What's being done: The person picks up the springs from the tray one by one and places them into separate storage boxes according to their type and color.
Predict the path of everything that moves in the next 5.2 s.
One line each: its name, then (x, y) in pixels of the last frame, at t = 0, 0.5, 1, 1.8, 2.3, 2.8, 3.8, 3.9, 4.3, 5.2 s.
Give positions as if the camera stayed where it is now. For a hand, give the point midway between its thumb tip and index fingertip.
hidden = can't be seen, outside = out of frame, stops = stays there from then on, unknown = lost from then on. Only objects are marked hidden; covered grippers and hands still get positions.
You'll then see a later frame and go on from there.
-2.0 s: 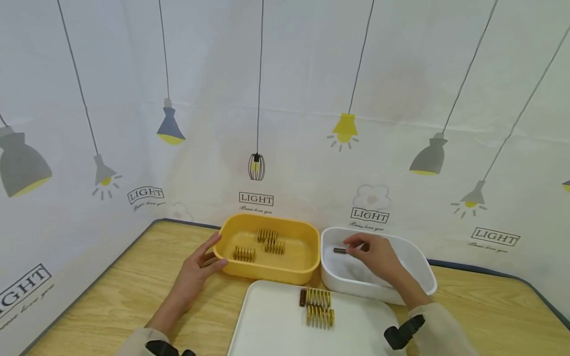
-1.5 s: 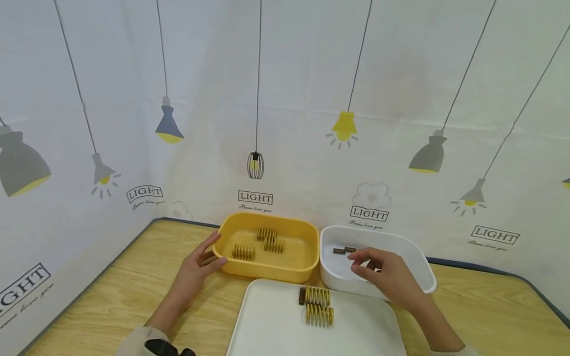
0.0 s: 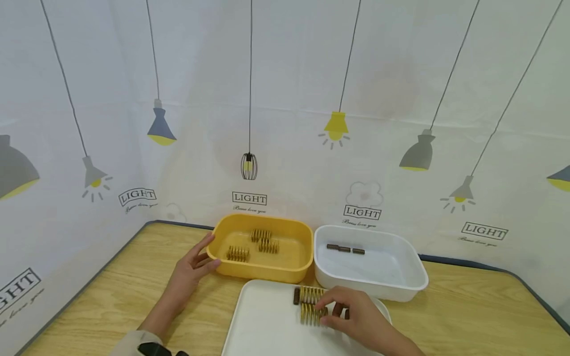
large yellow coil spring: (313, 313) (313, 314) (313, 319) (313, 328) (314, 331) (313, 331) (314, 325) (315, 321) (315, 294) (289, 256)
right hand: (317, 308) (318, 307) (317, 310) (314, 320) (313, 322) (313, 323) (313, 319) (313, 315) (314, 291) (288, 255)

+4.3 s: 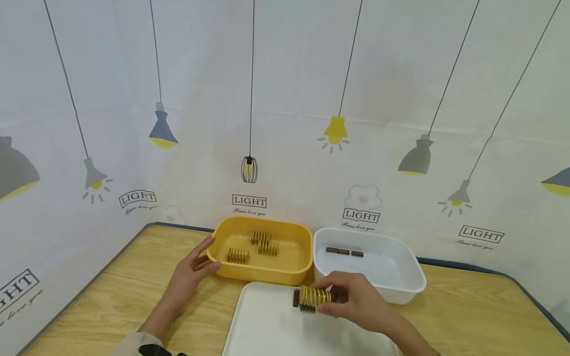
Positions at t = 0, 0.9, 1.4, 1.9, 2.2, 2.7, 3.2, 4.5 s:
large yellow coil spring: (315, 296) (289, 258) (279, 253) (277, 252) (275, 253) (273, 258) stops
right hand: (313, 293) (288, 257) (280, 252) (277, 249) (275, 250) (274, 255) (276, 252) (277, 249)

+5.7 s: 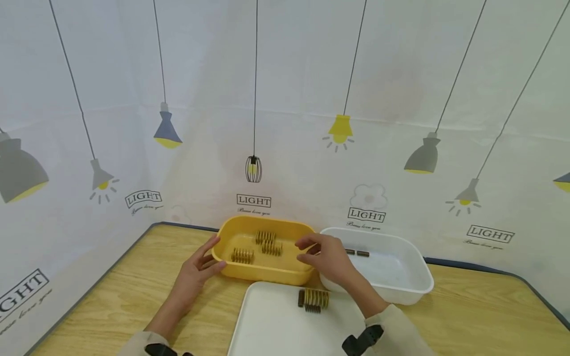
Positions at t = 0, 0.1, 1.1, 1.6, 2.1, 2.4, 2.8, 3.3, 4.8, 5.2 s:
small brown coil spring: (313, 309) (313, 309) (313, 309) (313, 309) (313, 309) (313, 309) (313, 312) (312, 326) (313, 334) (313, 334)
right hand: (297, 248) (300, 250) (322, 279) (316, 299) (312, 305) (312, 306) (312, 307) (310, 316) (311, 329) (311, 328)

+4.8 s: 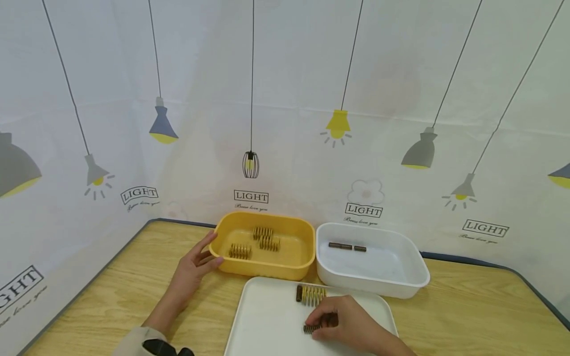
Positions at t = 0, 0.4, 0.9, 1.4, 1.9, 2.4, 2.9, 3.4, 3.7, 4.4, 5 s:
small brown coil spring: (311, 328) (310, 328) (312, 322) (313, 318) (323, 300) (345, 269) (354, 262) (359, 256) (359, 254) (358, 260) (359, 259)
right hand: (309, 323) (308, 322) (310, 316) (312, 312) (322, 296) (343, 269) (352, 260) (355, 254) stops

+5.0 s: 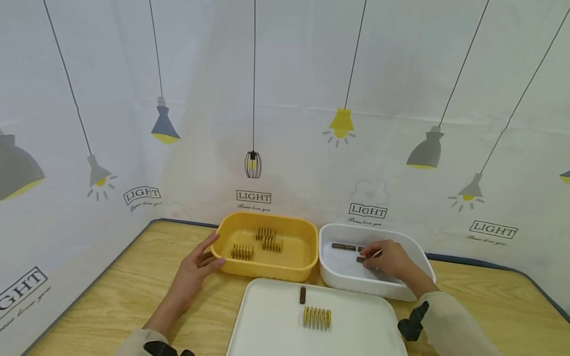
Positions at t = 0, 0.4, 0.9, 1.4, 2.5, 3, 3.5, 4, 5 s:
right hand: (359, 256) (361, 251) (364, 246) (367, 251) (334, 295) (324, 305) (321, 307) stops

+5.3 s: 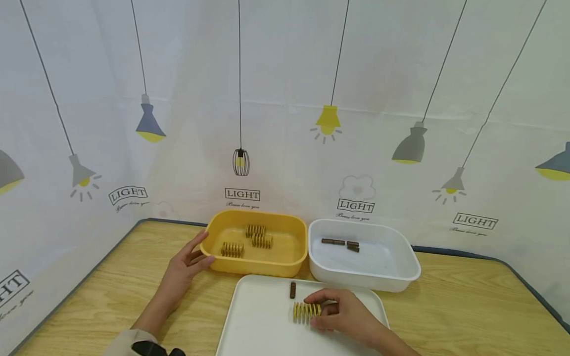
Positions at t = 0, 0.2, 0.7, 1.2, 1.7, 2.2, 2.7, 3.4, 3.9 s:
large yellow coil spring: (306, 311) (306, 311) (306, 310) (306, 303) (302, 282) (293, 263) (280, 252) (273, 242) (264, 240)
right hand: (308, 305) (308, 305) (308, 303) (307, 298) (303, 277) (294, 261) (283, 250) (275, 239) (267, 235)

